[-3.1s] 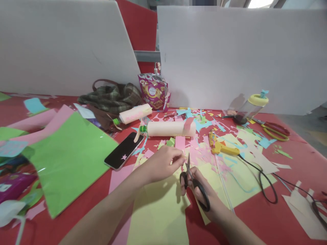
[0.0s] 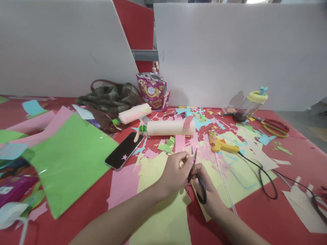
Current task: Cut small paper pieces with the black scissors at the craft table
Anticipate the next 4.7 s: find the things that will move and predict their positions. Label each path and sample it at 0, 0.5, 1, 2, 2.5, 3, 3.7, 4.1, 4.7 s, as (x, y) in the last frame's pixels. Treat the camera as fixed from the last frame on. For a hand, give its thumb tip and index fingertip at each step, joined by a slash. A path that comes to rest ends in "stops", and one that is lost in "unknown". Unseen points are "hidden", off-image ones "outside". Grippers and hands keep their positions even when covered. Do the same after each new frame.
black scissors: (196, 177) (196, 177) (196, 177) (203, 170) (204, 169) (205, 169) (192, 179) stops
small yellow paper cutout: (191, 157) (191, 157) (191, 157) (190, 174) (190, 166) (195, 169) (184, 151) (185, 155) (186, 156)
left hand: (193, 158)/(190, 170) (193, 158)/(189, 170) (193, 158)/(188, 170) (188, 176)/(183, 184) (187, 165)/(185, 173) (193, 170)/(188, 181) (183, 152)/(180, 162) (184, 156)/(181, 167) (184, 158)/(179, 168)
right hand: (195, 177)/(194, 179) (194, 176)/(195, 179) (194, 177)/(195, 180) (192, 176)/(203, 169) (194, 174)/(204, 168) (195, 172)/(205, 166) (192, 187)/(192, 179) stops

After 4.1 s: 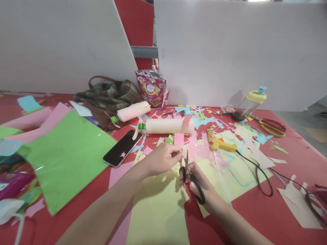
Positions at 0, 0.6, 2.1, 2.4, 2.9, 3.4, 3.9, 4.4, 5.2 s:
black scissors: (190, 177) (190, 177) (190, 178) (190, 177) (192, 177) (192, 175) (193, 174) (194, 174) (195, 173)
small yellow paper cutout: (183, 153) (184, 154) (182, 156) (183, 156) (185, 155) (186, 154) (188, 154) stops
left hand: (183, 154)/(179, 164) (182, 156)/(177, 165) (181, 156)/(175, 164) (182, 157)/(175, 164) (185, 156)/(178, 165) (188, 156)/(183, 167) (187, 156)/(184, 168) (190, 156)/(188, 169) (191, 157)/(190, 169)
right hand: (191, 184)/(190, 177) (191, 183)/(190, 178) (188, 181)/(190, 179) (190, 181)/(191, 179) (192, 180)/(192, 178) (194, 179)/(192, 178) (194, 176)/(193, 177) (194, 175)/(193, 176) (194, 173)/(193, 174)

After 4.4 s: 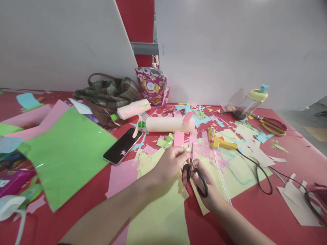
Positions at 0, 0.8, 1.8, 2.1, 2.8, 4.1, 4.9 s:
black scissors: (194, 171) (195, 171) (193, 172) (191, 172) (199, 166) (200, 167) (190, 178)
small yellow paper cutout: (189, 151) (190, 151) (189, 152) (187, 153) (188, 170) (190, 170) (184, 155)
left hand: (190, 154)/(188, 166) (191, 155)/(190, 167) (188, 155)/(182, 164) (186, 155)/(178, 163) (187, 176)/(175, 178) (191, 171)/(181, 177) (183, 155)/(178, 163)
right hand: (194, 173)/(193, 174) (194, 171)/(193, 172) (191, 173)/(193, 173) (189, 173)/(193, 173) (190, 173)/(198, 165) (191, 174)/(201, 166) (193, 188)/(192, 175)

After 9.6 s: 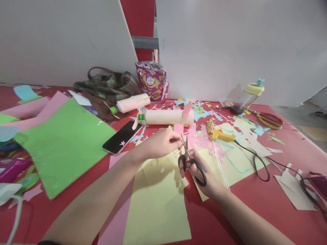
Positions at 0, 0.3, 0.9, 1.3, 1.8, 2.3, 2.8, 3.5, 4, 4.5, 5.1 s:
black scissors: (190, 161) (191, 160) (192, 159) (193, 159) (195, 158) (194, 159) (194, 159) (193, 159) (193, 160) (191, 161) (200, 150)
small yellow paper cutout: (184, 142) (185, 142) (187, 143) (189, 143) (191, 142) (191, 142) (192, 143) (192, 143) (191, 144) (189, 143) (189, 153)
left hand: (183, 144)/(177, 152) (184, 144)/(178, 153) (185, 145)/(179, 152) (189, 144)/(189, 156) (190, 145)/(188, 156) (191, 145)/(188, 156) (192, 145)/(187, 156) (191, 145)/(187, 156) (188, 146)/(185, 156) (187, 145)/(181, 152) (191, 153)/(180, 158)
right hand: (193, 165)/(190, 164) (194, 165)/(190, 163) (195, 164)/(191, 162) (197, 163)/(191, 161) (195, 160)/(191, 163) (194, 160)/(190, 162) (194, 159)/(190, 162) (190, 160)/(190, 161) (190, 160)/(190, 161) (190, 159)/(191, 161) (192, 155)/(200, 151)

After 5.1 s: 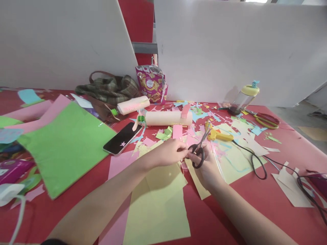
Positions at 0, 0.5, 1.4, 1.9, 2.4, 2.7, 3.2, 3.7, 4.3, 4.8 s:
black scissors: (198, 149) (195, 152) (191, 156) (191, 155) (190, 156) (189, 157) (188, 158) (186, 161) stops
small yellow paper scrap: hidden hidden hidden hidden hidden hidden (167, 145) (178, 164) (176, 168) (174, 167)
left hand: (189, 152)/(178, 157) (174, 146)/(170, 154) (136, 137)/(127, 122) (134, 135)/(120, 125) (149, 139)/(149, 131) (160, 143)/(161, 132) (167, 145)/(170, 142) (179, 166)/(177, 170) (177, 170)/(176, 174) (176, 166)/(176, 173)
right hand: (190, 154)/(197, 150) (187, 158)/(196, 152) (184, 162)/(192, 156) (182, 160)/(191, 156) (181, 161)/(190, 156) (180, 162)/(189, 157) (179, 162)/(188, 158) (179, 168)/(186, 161) (176, 171)/(184, 163) (176, 167)/(186, 160)

